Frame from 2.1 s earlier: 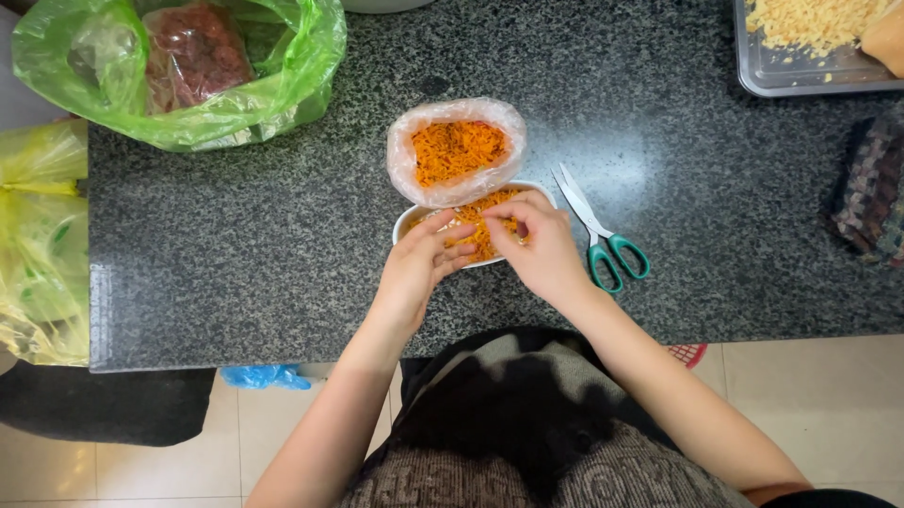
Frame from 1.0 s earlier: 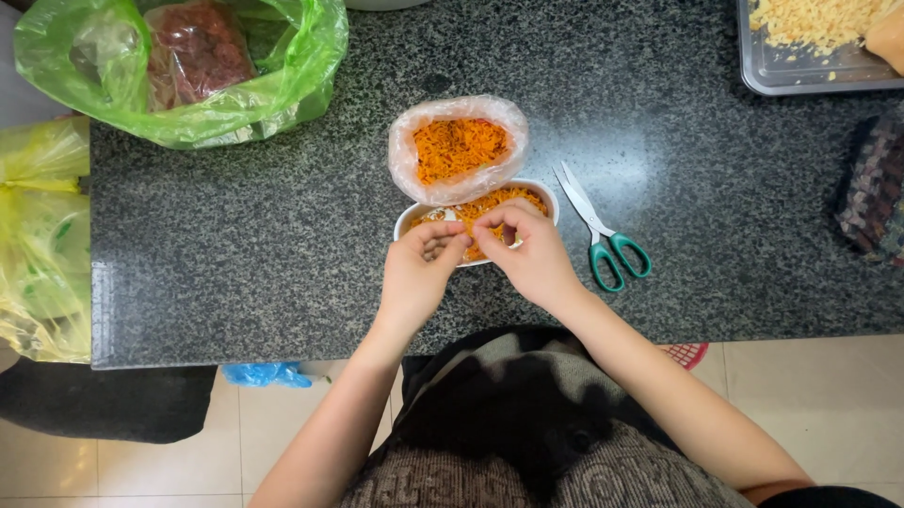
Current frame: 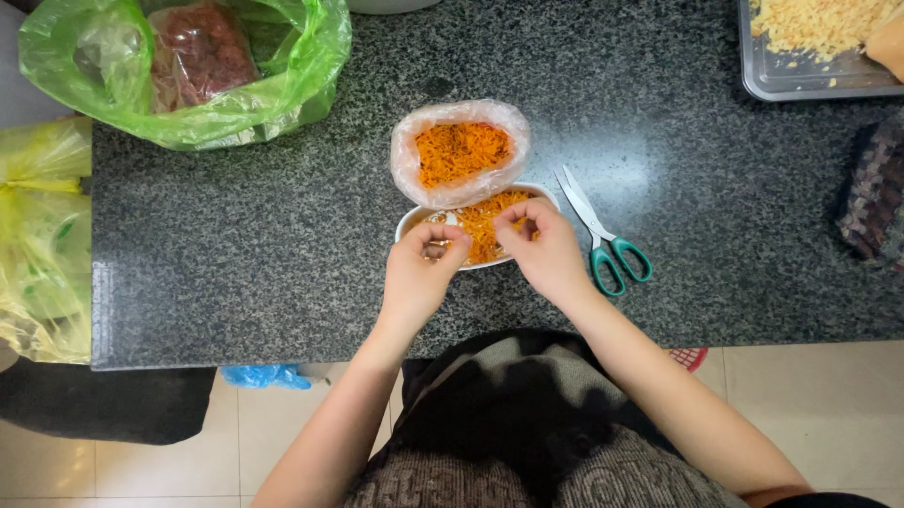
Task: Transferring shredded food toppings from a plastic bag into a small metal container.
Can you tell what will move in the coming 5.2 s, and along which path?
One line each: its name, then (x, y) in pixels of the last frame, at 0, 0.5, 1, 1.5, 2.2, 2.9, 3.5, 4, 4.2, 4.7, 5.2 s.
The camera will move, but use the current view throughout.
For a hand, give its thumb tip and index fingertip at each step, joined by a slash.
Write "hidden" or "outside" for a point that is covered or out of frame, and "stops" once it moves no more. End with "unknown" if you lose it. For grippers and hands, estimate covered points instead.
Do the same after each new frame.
pinch of orange food shreds: hidden hidden hidden (480, 192) (491, 219) (483, 222) (481, 239) (479, 234) (491, 228) (478, 229) (478, 235)
left hand: (467, 246)/(461, 239) (450, 249)/(457, 205) (452, 253)/(457, 221) (461, 228)/(467, 210) (458, 237)/(468, 210) (469, 232)/(470, 228) (476, 238)/(474, 234) (472, 244)/(477, 241) (462, 233)/(468, 232) (469, 239)/(469, 233) (471, 242)/(474, 237)
right hand: (497, 229)/(501, 225) (506, 158)/(510, 151) (495, 154)/(502, 138) (493, 197)/(495, 191) (501, 222)/(496, 212) (494, 228)/(490, 217) (482, 238)/(483, 235) (483, 237)/(486, 236) (492, 230)/(492, 226) (486, 234)/(484, 227) (484, 240)/(484, 237)

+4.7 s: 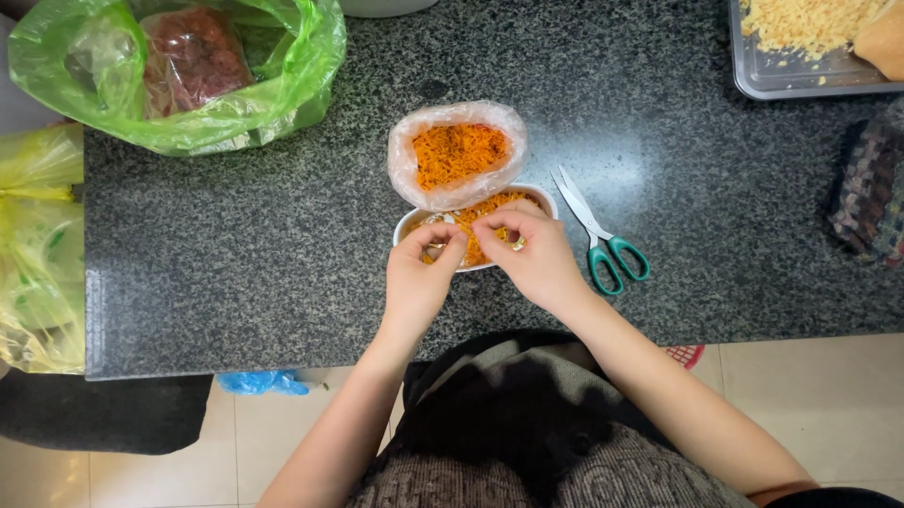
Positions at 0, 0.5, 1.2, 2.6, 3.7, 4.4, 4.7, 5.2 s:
pinch of orange food shreds: (470, 230) (471, 236) (488, 227) (414, 272) (467, 236) (476, 238) (488, 227) (480, 184)
left hand: (461, 240)/(462, 234) (463, 244)/(466, 238) (436, 225)/(442, 230) (398, 270)/(383, 261) (436, 220)/(444, 207) (472, 244)/(469, 245) (455, 234)/(461, 232) (458, 240)/(460, 238)
right hand: (478, 235)/(476, 228) (476, 241)/(477, 238) (491, 233)/(496, 235) (456, 253)/(455, 242) (476, 240)/(476, 231) (480, 240)/(483, 232) (495, 234)/(491, 227) (484, 197)/(490, 193)

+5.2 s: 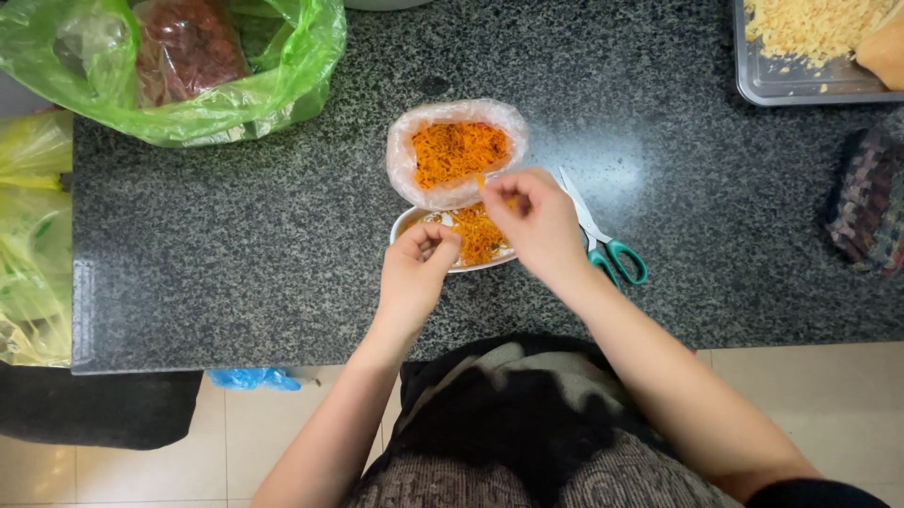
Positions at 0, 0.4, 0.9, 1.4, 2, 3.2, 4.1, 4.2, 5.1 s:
pinch of orange food shreds: (480, 185) (454, 221) (484, 206) (463, 227) (462, 228) hidden hidden hidden hidden
left hand: (457, 240)/(458, 238) (447, 226)/(451, 223) (451, 234)/(450, 229) (458, 236)/(460, 225) (457, 236)/(461, 226) (456, 147)/(455, 158) (442, 143)/(442, 146) (444, 144)/(445, 145) (466, 166)/(457, 163)
right hand: (484, 198)/(489, 194) (464, 228)/(462, 217) (492, 217)/(486, 209) (477, 233)/(470, 228) (466, 236)/(466, 224) (494, 223)/(498, 214) (497, 217)/(498, 209) (497, 217)/(498, 209) (500, 211)/(498, 199)

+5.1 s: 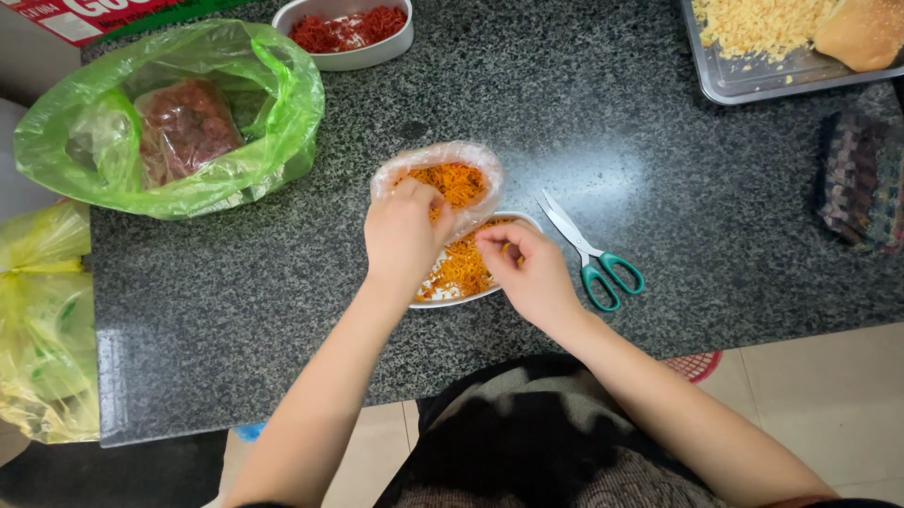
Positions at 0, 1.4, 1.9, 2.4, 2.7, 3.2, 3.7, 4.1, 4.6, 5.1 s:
pinch of orange food shreds: (435, 207) (461, 265) (424, 263) (457, 271) (458, 275) (439, 273) (460, 275) (445, 270) (459, 267) (458, 270)
left hand: (445, 210)/(436, 208) (455, 278)/(458, 265) (417, 268)/(422, 256) (455, 286)/(456, 273) (456, 287)/(457, 277) (431, 280)/(434, 270) (456, 287)/(455, 276) (436, 278)/(443, 269) (456, 288)/(459, 269) (455, 281)/(458, 274)
right hand: (480, 250)/(477, 239) (473, 265)/(465, 259) (486, 260)/(481, 252) (464, 278)/(459, 267) (464, 280)/(461, 272) (491, 263)/(483, 257) (466, 280)/(465, 273) (484, 267)/(477, 259) (465, 275)/(462, 266) (466, 278)/(458, 268)

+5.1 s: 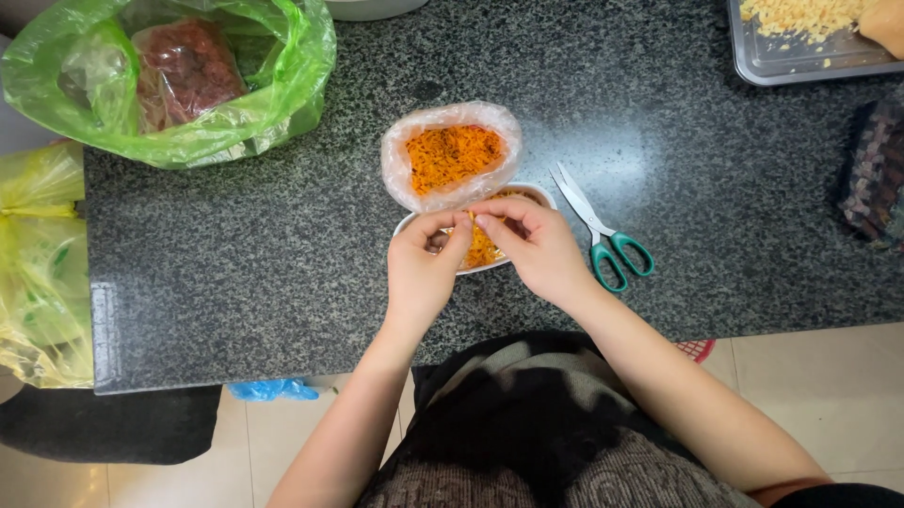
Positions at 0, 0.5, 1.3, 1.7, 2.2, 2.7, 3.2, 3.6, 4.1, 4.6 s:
left hand: (468, 227)/(470, 221) (465, 236)/(465, 215) (454, 263)/(453, 256) (456, 255)/(460, 248) (464, 243)/(466, 238) (464, 248)/(467, 241) (467, 247)/(467, 245) (450, 252)/(450, 261) (442, 255)/(443, 256) (459, 243)/(458, 239)
right hand: (480, 224)/(473, 213) (492, 223)/(488, 207) (485, 244)/(488, 239) (478, 242)/(480, 236) (481, 241)/(478, 233) (480, 243)/(482, 238) (478, 246)/(479, 237) (484, 237)/(486, 229) (471, 230)/(480, 231) (476, 248)/(477, 246)

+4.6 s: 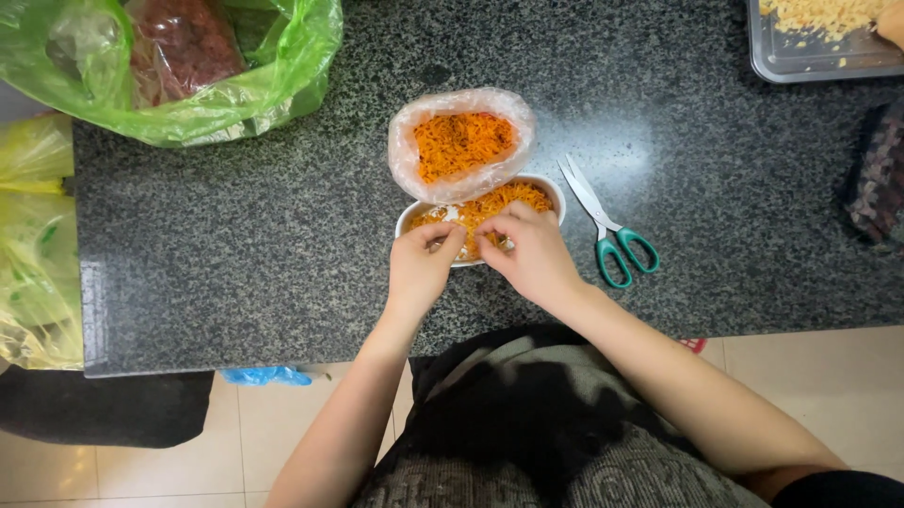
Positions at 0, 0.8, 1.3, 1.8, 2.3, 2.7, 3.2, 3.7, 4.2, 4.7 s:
pinch of orange food shreds: hidden hidden hidden hidden hidden hidden hidden (438, 166) (486, 216) (482, 222)
left hand: (461, 236)/(460, 231) (467, 235)/(468, 231) (467, 236)/(466, 234) (470, 242)/(469, 241) (452, 246)/(454, 241) (437, 159)/(433, 157) (426, 144)/(421, 149) (442, 168)/(431, 169) (483, 232)/(475, 223) (474, 231)/(477, 222)
right hand: (479, 241)/(480, 239) (477, 230)/(480, 233) (477, 231)/(480, 229) (480, 238)/(485, 231) (499, 227)/(498, 222) (501, 221)/(503, 215) (501, 222)/(500, 216) (501, 224)/(501, 214) (497, 216)/(490, 207) (488, 227)/(488, 219)

